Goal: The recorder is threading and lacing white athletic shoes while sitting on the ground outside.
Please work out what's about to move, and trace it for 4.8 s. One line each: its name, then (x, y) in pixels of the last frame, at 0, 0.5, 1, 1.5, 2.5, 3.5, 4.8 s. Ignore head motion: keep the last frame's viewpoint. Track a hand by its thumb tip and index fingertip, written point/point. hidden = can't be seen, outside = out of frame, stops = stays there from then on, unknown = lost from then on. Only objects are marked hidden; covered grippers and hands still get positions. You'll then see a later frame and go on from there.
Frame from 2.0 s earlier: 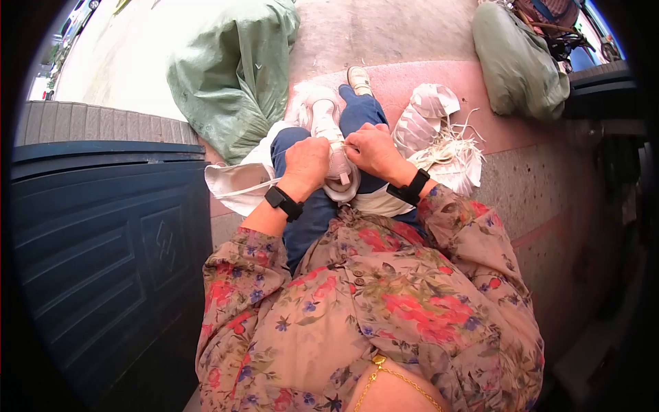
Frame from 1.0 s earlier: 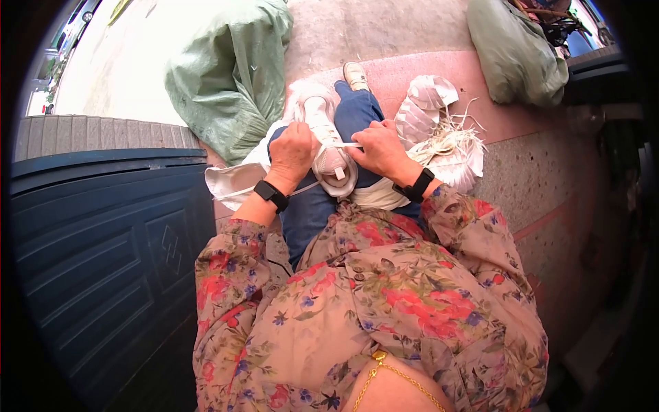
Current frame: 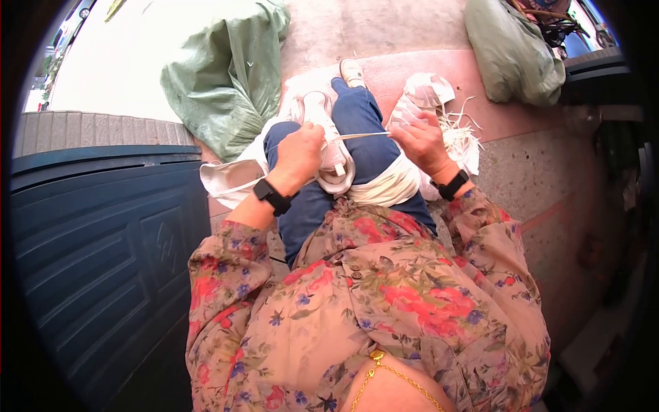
white shoelace: (345, 137) (324, 134) (330, 138) (332, 139) (338, 141) (326, 138) (326, 138)
left hand: (316, 142)/(317, 139) (315, 150)/(309, 145) (308, 135)/(305, 133) (313, 137)/(308, 133) (310, 154)/(307, 150) (311, 155)/(310, 146) (316, 137)/(311, 148)
right hand: (397, 138)/(396, 131) (340, 131)/(341, 130) (347, 133)/(345, 133) (344, 129)/(355, 137) (379, 131)/(377, 126) (337, 139)/(339, 132) (339, 131)/(337, 127)

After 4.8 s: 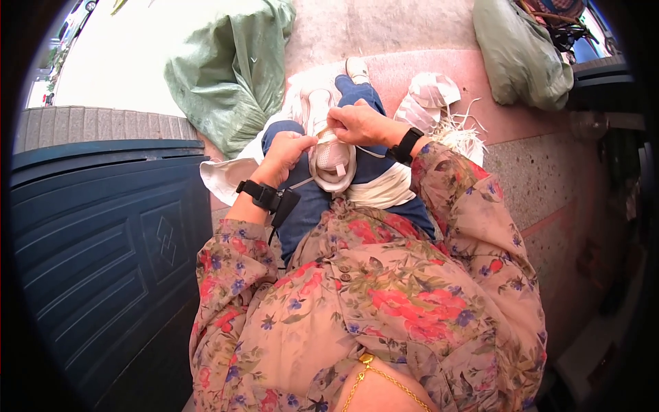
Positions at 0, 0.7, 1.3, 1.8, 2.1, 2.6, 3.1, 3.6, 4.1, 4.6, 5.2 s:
white shoelace: (325, 138) (329, 138) (328, 135) (319, 138) (323, 140) (324, 139) (327, 137) (326, 136) (360, 125) (340, 127) (333, 135)
left hand: (315, 137)/(310, 147) (269, 99)/(272, 122) (300, 157)/(296, 152) (148, 119)/(151, 109) (290, 156)/(294, 159) (299, 156)/(300, 156) (315, 146)/(311, 148) (309, 156)/(306, 148) (353, 129)/(355, 109) (351, 112)/(343, 100) (303, 141)/(304, 120)
right hand: (339, 131)/(337, 126) (373, 146)/(380, 148) (543, 59)/(534, 37) (379, 144)/(372, 143) (357, 144)/(360, 147) (356, 139)/(354, 140) (345, 139)/(353, 138) (354, 142)/(354, 135) (353, 146)/(350, 142) (351, 107)/(350, 103) (392, 67)/(384, 80)

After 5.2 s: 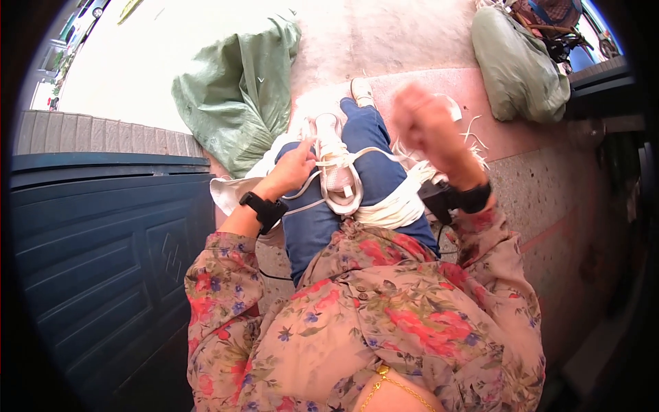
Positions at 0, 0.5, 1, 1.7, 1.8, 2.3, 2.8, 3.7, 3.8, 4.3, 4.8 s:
white shoelace: (345, 158) (339, 160) (340, 155) (351, 154) (338, 165) (338, 163) (331, 163) (326, 164) (325, 165) (326, 163) (331, 163)
left hand: (314, 162)/(314, 142) (308, 161)/(310, 148) (314, 159)/(317, 151) (266, 84)/(274, 84) (203, 96)/(210, 93) (302, 171)/(305, 161) (273, 154)/(279, 151) (311, 184)/(311, 184) (314, 181)/(315, 176) (315, 176)/(313, 175) (320, 182)/(319, 179)
right hand: (404, 95)/(396, 108) (327, 175)/(326, 172) (428, 87)/(412, 101) (460, 46)/(454, 46) (455, 78)/(453, 82) (369, 169)/(369, 169) (365, 172)/(363, 167) (366, 165)/(365, 161) (366, 165)/(362, 161) (369, 171)/(367, 171) (369, 171)/(367, 171)

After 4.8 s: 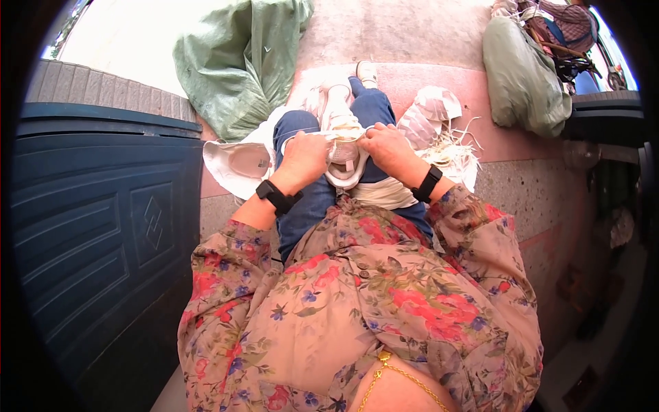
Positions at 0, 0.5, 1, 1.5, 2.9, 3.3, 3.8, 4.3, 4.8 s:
white shoelace: (340, 133) (341, 131) (341, 129) (358, 123) (294, 156) (294, 156) hidden hidden hidden
stack of white shoe uppers: (238, 165) (238, 165) (238, 165) (238, 165) (220, 187) (255, 144) (294, 157) (351, 131) (322, 140)
left hand: (320, 154)/(319, 151) (329, 156)/(327, 150) (332, 161)/(333, 154) (351, 123)/(345, 121) (216, 138)/(207, 146) (214, 123)/(224, 123) (238, 153)/(235, 141) (329, 168)/(333, 152) (297, 187)/(297, 154)
right hand: (371, 150)/(369, 150) (370, 152)/(368, 151) (372, 152)/(365, 148) (358, 124)/(360, 124) (252, 201)/(248, 176) (261, 131)/(262, 133) (328, 131)/(315, 125) (392, 96)/(373, 98) (340, 155)/(336, 160)

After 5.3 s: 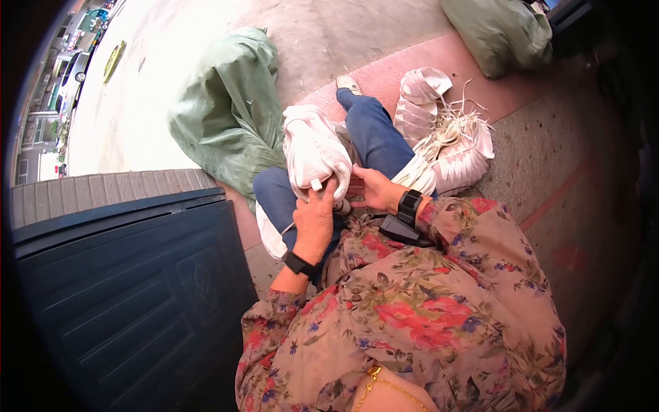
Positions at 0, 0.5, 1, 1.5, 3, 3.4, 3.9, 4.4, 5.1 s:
stack of white shoe uppers: (316, 158) (323, 160) (324, 160) (322, 161) (324, 166) stops
white shoelace: hidden hidden hidden (377, 190) (358, 172) stops
left hand: (326, 204)/(332, 179) (343, 201)/(347, 177) (344, 201)/(349, 184) (358, 186)/(355, 187) (309, 157)/(305, 154) (320, 151)/(315, 150) stops
right hand: (353, 164)/(341, 177) (344, 176)/(354, 163) (348, 179)/(354, 165) (396, 173)/(390, 169) (331, 147)/(334, 154) (331, 140)/(337, 143) (331, 143)/(334, 143) (334, 146)/(336, 144) (329, 143)/(338, 146)

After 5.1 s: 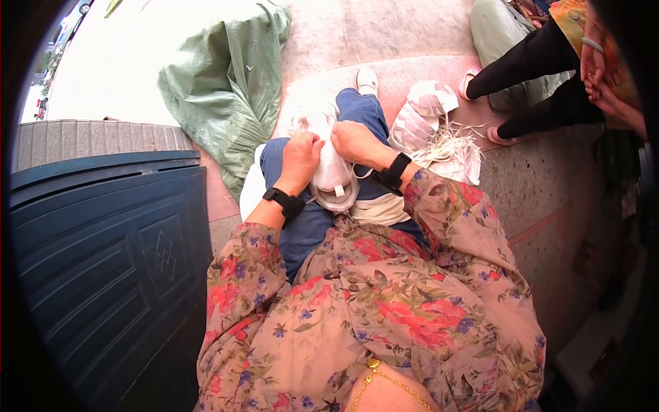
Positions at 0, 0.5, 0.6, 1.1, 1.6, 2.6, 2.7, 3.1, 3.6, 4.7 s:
white shoelace: (361, 174) (364, 170) (359, 171) (397, 157) (324, 139) (338, 135) (338, 135) (331, 140) (328, 138) (332, 121)
left hand: (323, 143)/(318, 141) (324, 139)/(317, 139) (320, 142)/(312, 138) (315, 139)/(310, 138) (105, 193)/(112, 192) (329, 139)/(332, 144) (331, 136)/(335, 140) (330, 139)/(333, 139) (328, 140)/(332, 140) (329, 145)/(320, 145)
right hand: (334, 136)/(342, 140) (333, 134)/(338, 136) (331, 135)/(333, 136) (321, 139)/(318, 130) (443, 154)/(439, 151) (358, 150)/(356, 150) (353, 148)/(352, 150) (342, 141)/(344, 141) (339, 145)/(342, 142) (327, 145)/(325, 136)

